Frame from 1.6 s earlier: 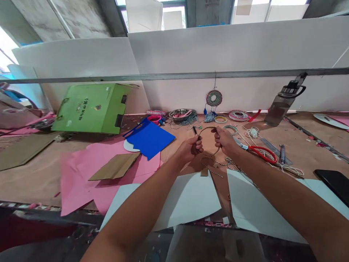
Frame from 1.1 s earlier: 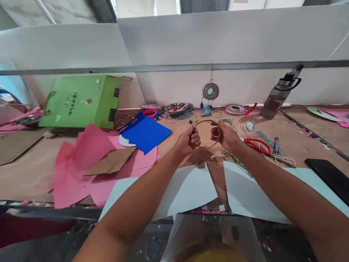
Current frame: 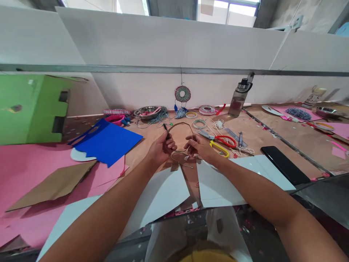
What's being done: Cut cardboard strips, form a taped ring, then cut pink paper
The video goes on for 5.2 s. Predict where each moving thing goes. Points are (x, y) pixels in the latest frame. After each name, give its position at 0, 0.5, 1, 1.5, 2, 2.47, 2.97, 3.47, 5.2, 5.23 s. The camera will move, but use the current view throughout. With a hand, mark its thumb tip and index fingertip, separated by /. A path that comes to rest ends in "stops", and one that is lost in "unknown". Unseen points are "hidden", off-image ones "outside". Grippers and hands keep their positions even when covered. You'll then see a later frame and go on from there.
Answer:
cardboard ring: (181, 138) (179, 140) (182, 139) (175, 134) (172, 138) (174, 137) (184, 142) (177, 137) (182, 142) (182, 142)
red and yellow scissors: (218, 142) (218, 142) (218, 142) (218, 142) (218, 142) (218, 142) (218, 142) (215, 142) (235, 121) (236, 120)
left hand: (167, 131)/(170, 137) (167, 130)/(168, 137) (169, 133)/(174, 136) (164, 133)/(165, 135) (169, 139)/(166, 139) (169, 138)/(167, 142) (178, 143)/(175, 147) (173, 139)/(171, 142) (180, 150)/(178, 143) (180, 148)/(178, 142)
right hand: (187, 141)/(186, 140) (185, 143)/(186, 144) (189, 140)/(189, 140) (202, 128)/(201, 130) (209, 163)/(212, 159) (197, 153)/(198, 155) (194, 143)/(192, 140) (215, 146)/(217, 142) unknown

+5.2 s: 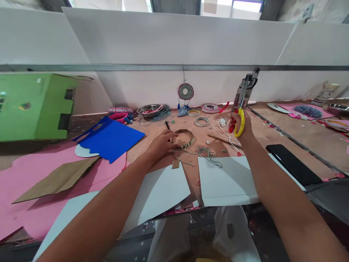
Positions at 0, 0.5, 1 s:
red and yellow scissors: (239, 115) (200, 138) (169, 136)
left hand: (181, 145)/(179, 139) (186, 134)/(189, 134) (157, 125)/(160, 129)
right hand: (231, 112)/(231, 110) (195, 138)/(194, 131) (201, 131)/(197, 130)

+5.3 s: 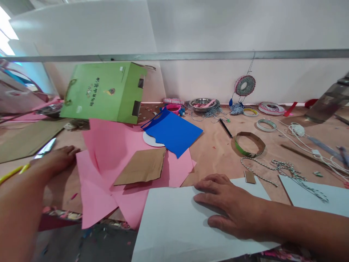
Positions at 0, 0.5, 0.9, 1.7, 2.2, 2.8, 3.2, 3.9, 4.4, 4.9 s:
right hand: (210, 226)/(194, 203) (212, 227)/(195, 204) (212, 227)/(197, 205) (216, 224)/(201, 203) (213, 221)/(200, 201) (216, 215)/(208, 203) (215, 208)/(209, 201) (225, 219)/(227, 218) (226, 231)/(226, 223) (224, 227)/(223, 221)

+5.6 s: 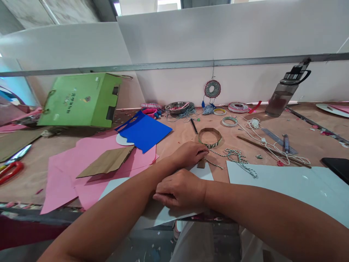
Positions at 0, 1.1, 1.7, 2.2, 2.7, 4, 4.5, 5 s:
left hand: (206, 153)/(208, 156) (207, 154)/(209, 155) (206, 154)/(209, 155) (206, 153)/(208, 155) (206, 154)/(208, 155) (205, 147)/(210, 141) (207, 146)/(209, 149) unknown
right hand: (153, 201)/(164, 200) (153, 202)/(164, 201) (153, 202)/(163, 201) (154, 202)/(163, 201) (153, 203)/(163, 201) (152, 209)/(160, 205) (220, 138)/(219, 137) (240, 137)/(236, 138)

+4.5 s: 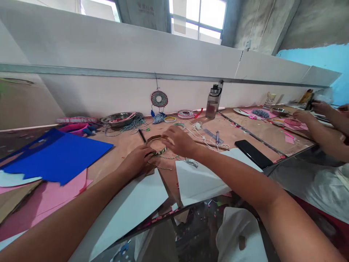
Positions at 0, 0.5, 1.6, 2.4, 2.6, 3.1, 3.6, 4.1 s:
green and black utility knife: hidden hidden (263, 132) (166, 144) (160, 149) (162, 149) (164, 151) (182, 134)
right hand: (162, 143)/(162, 142) (183, 139)/(180, 140) (265, 136)/(267, 137) (165, 148)/(166, 149) (157, 150)/(157, 152) (161, 149)/(166, 158) (160, 149)/(163, 155) (178, 131)/(179, 133)

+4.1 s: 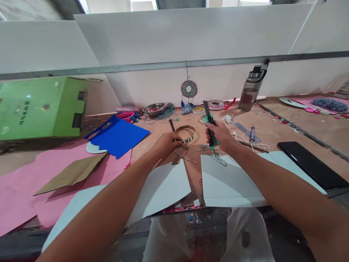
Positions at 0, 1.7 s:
green and black utility knife: (210, 127) (169, 178)
left hand: (183, 144)/(183, 147) (126, 158)/(123, 157)
right hand: (205, 124)/(207, 126) (177, 181)/(172, 175)

